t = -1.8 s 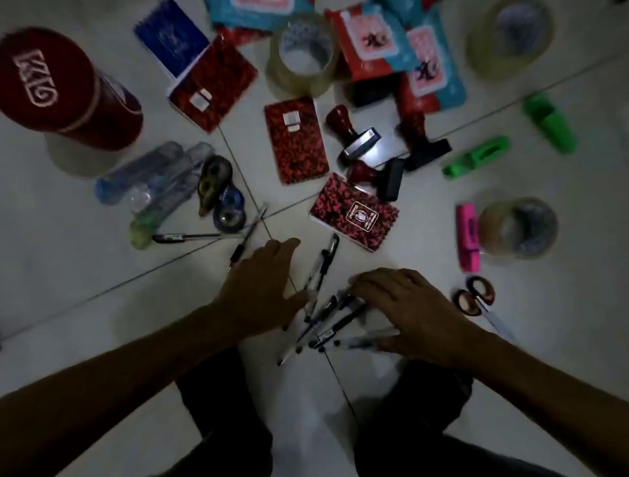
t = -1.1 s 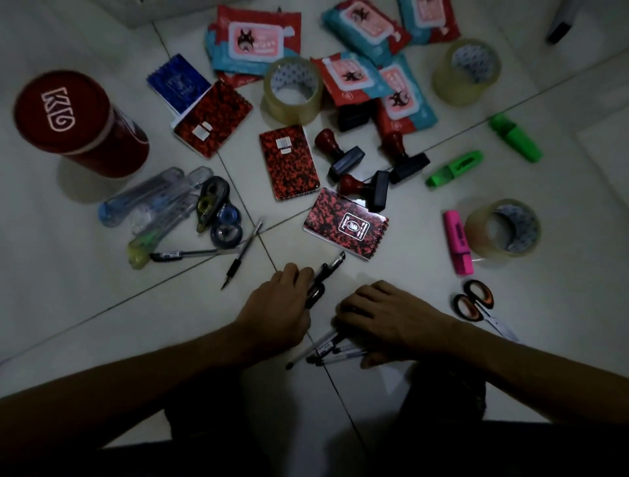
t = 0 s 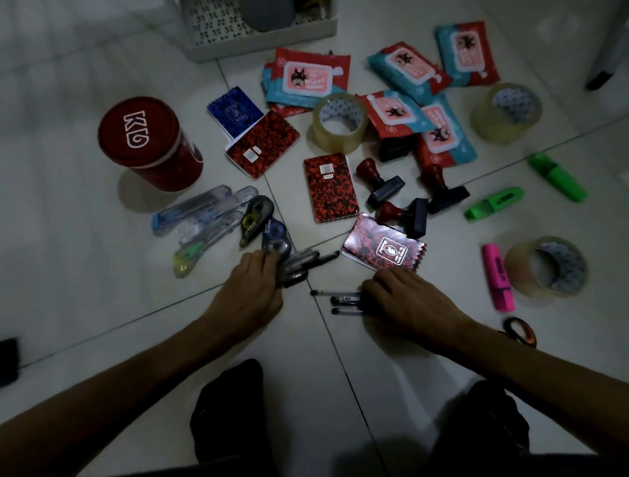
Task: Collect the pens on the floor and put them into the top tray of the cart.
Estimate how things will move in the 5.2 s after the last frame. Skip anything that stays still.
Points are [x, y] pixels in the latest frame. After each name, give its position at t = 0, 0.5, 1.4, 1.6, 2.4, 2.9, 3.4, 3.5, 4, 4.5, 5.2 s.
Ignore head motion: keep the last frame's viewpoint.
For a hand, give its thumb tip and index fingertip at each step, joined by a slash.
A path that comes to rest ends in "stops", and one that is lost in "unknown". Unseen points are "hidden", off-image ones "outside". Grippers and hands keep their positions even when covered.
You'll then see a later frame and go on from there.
bunch of black pens: [293, 267] [298, 250] outside outside hidden hidden hidden hidden hidden hidden hidden
bunch of black pens: [352, 301] [361, 288] [373, 35] outside hidden hidden hidden hidden hidden hidden hidden
left hand: [273, 289]/[274, 259] [278, 270]/[281, 253] [290, 40]/[288, 51] outside unknown
right hand: [368, 308]/[368, 290] [360, 288]/[362, 285] [341, 42]/[345, 84] outside unknown

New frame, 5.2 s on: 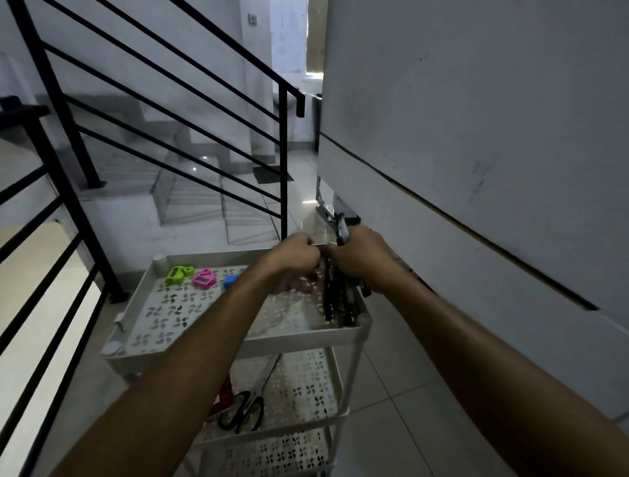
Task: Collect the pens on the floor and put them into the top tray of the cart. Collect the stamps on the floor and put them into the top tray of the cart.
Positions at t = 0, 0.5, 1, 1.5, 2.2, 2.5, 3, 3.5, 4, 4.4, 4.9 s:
bunch of black pens: [346, 251] [330, 288] [337, 293] [340, 295] [340, 295] [340, 295] hidden hidden hidden hidden hidden
left hand: [317, 260]/[327, 258] [308, 269]/[312, 274] [310, 267]/[326, 267] [325, 265]/[329, 261] [330, 304]/[322, 262] outside/[288, 399] outside outside outside outside outside
right hand: [325, 245]/[338, 254] [310, 265]/[328, 263] [318, 248]/[323, 246] [337, 243]/[323, 234] [348, 283]/[342, 266] [330, 472]/[354, 389] outside outside outside outside outside

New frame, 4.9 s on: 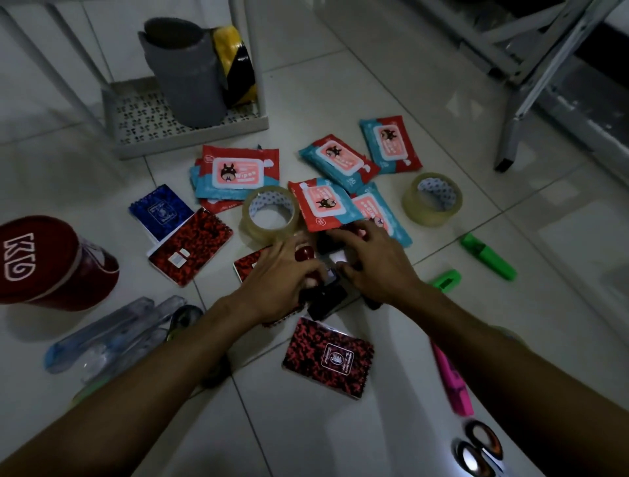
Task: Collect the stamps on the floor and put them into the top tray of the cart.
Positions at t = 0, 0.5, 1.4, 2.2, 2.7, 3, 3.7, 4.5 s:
pair of red-handled stamps: [319, 283] [322, 298] [318, 287] [317, 294] [312, 296] [283, 273] hidden hidden
pair of red-handled stamps: [352, 258] [354, 275] [337, 260] [346, 270] [360, 271] [340, 256] outside hidden
left hand: [317, 281]/[328, 271] [311, 294]/[325, 282] [297, 277]/[324, 259] [302, 295]/[312, 280] [300, 305]/[305, 285] [276, 277]/[282, 258] unknown
right hand: [336, 265]/[332, 225] [357, 294]/[348, 255] [336, 269]/[328, 228] [333, 280]/[326, 248] [348, 272]/[346, 245] [328, 267]/[320, 236] outside unknown

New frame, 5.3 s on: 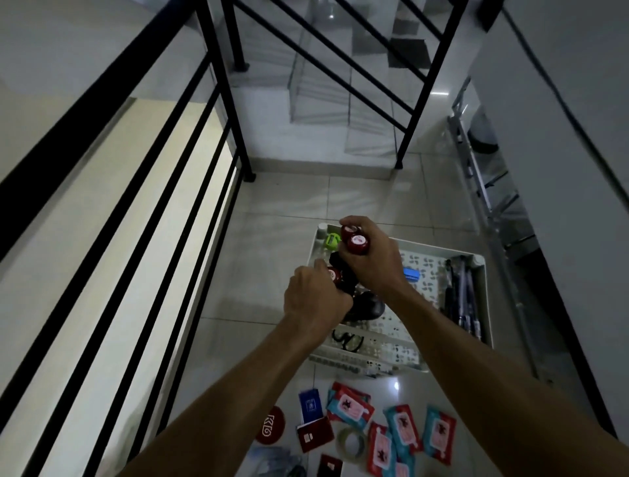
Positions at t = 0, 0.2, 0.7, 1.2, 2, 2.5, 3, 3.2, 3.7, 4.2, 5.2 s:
pair of red-handled stamps: [337, 276] [334, 276] [322, 282] [320, 293] [320, 289] [321, 290] [322, 289] [321, 290] [324, 298] [325, 299] [301, 333]
pair of red-handled stamps: [354, 243] [351, 241] [344, 236] [340, 247] [336, 252] [334, 252] [340, 261] [339, 262] [329, 260] [330, 261] [301, 304]
left hand: [343, 291]/[326, 274] [344, 299]/[328, 275] [318, 257]/[321, 247] [312, 290]/[326, 274] [312, 271]/[319, 261] [316, 274]/[320, 255] [313, 275]/[318, 254] [312, 284]/[316, 256] [313, 301]/[312, 274] [305, 287]/[316, 252] [265, 425]/[262, 366]
right hand: [338, 248]/[344, 222] [336, 244]/[344, 219] [317, 236]/[341, 215] [351, 288]/[333, 228] [338, 282]/[336, 225] [339, 260]/[330, 241] [350, 274]/[337, 252] [354, 287]/[339, 253] [348, 282]/[329, 246] [349, 283]/[334, 254] [319, 414]/[338, 366]

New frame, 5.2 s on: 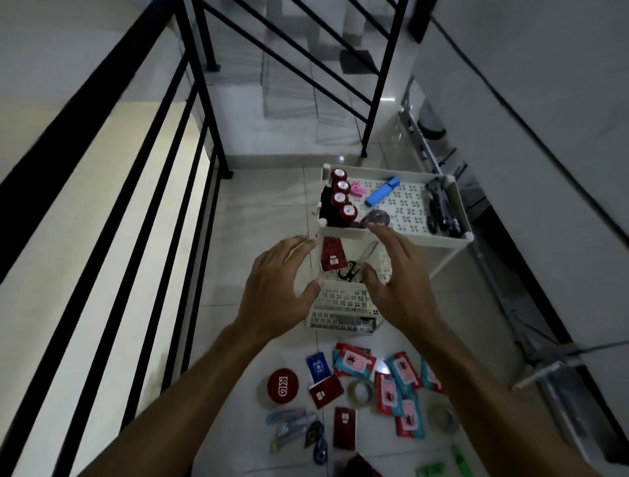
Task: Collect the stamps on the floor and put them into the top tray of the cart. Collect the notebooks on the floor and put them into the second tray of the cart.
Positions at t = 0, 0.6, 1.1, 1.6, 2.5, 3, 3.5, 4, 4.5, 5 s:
red patterned notebook with white logo: [361, 467] [361, 467] [359, 472] outside [350, 454] [343, 438] [342, 436] [339, 432] [338, 436] [348, 412]
red patterned notebook with barcode: [326, 391] [326, 391] [326, 391] [331, 392] [318, 373] [317, 371] [318, 371] [322, 371] [320, 377] [325, 358]
red patterned notebook with barcode: [344, 428] [344, 428] [344, 428] [344, 428] [344, 428] [344, 428] [344, 428] [336, 424] [337, 415] hidden
blue notebook: [318, 367] [318, 367] [318, 367] [318, 367] [318, 367] [318, 367] [318, 367] [324, 372] [321, 381] [321, 372]
left hand: [322, 280]/[313, 239] [347, 435]/[344, 409] [327, 420]/[324, 392] [328, 412]/[322, 384] [327, 388]/[310, 374] [327, 382]/[308, 369] [323, 377]/[306, 367] [330, 379]/[320, 373] [324, 383]/[316, 376] [323, 361]/[323, 356]
right hand: [362, 265]/[372, 226] [383, 435]/[388, 408] outside/[366, 443] outside/[359, 447] [347, 419]/[349, 409] [335, 416]/[353, 396] [334, 421]/[355, 407] [328, 418]/[347, 410] [339, 415]/[346, 399] [352, 373]/[355, 361]

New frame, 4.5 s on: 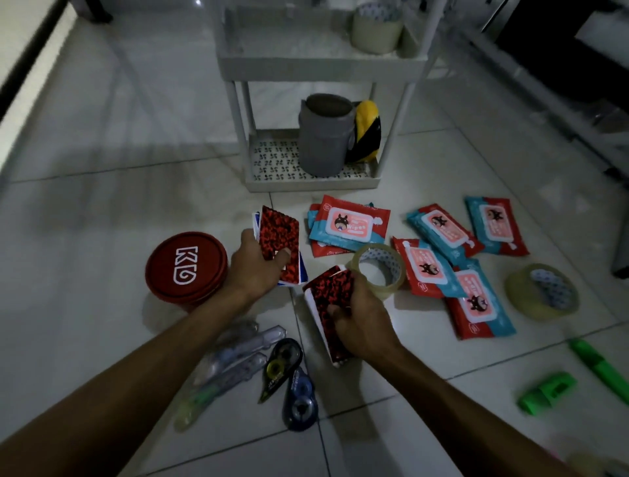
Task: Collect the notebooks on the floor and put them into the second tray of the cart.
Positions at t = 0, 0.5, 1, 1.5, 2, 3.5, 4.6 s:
red patterned notebook with white logo: [332, 310] [351, 150] outside hidden outside outside hidden
red patterned notebook with barcode: [279, 242] [266, 127] outside outside outside hidden hidden
blue notebook: [285, 258] [266, 181] outside outside hidden outside outside
left hand: [287, 246]/[268, 239] [257, 117]/[257, 113] outside outside outside outside outside
right hand: [331, 307]/[341, 274] [348, 145]/[351, 124] outside outside outside outside outside

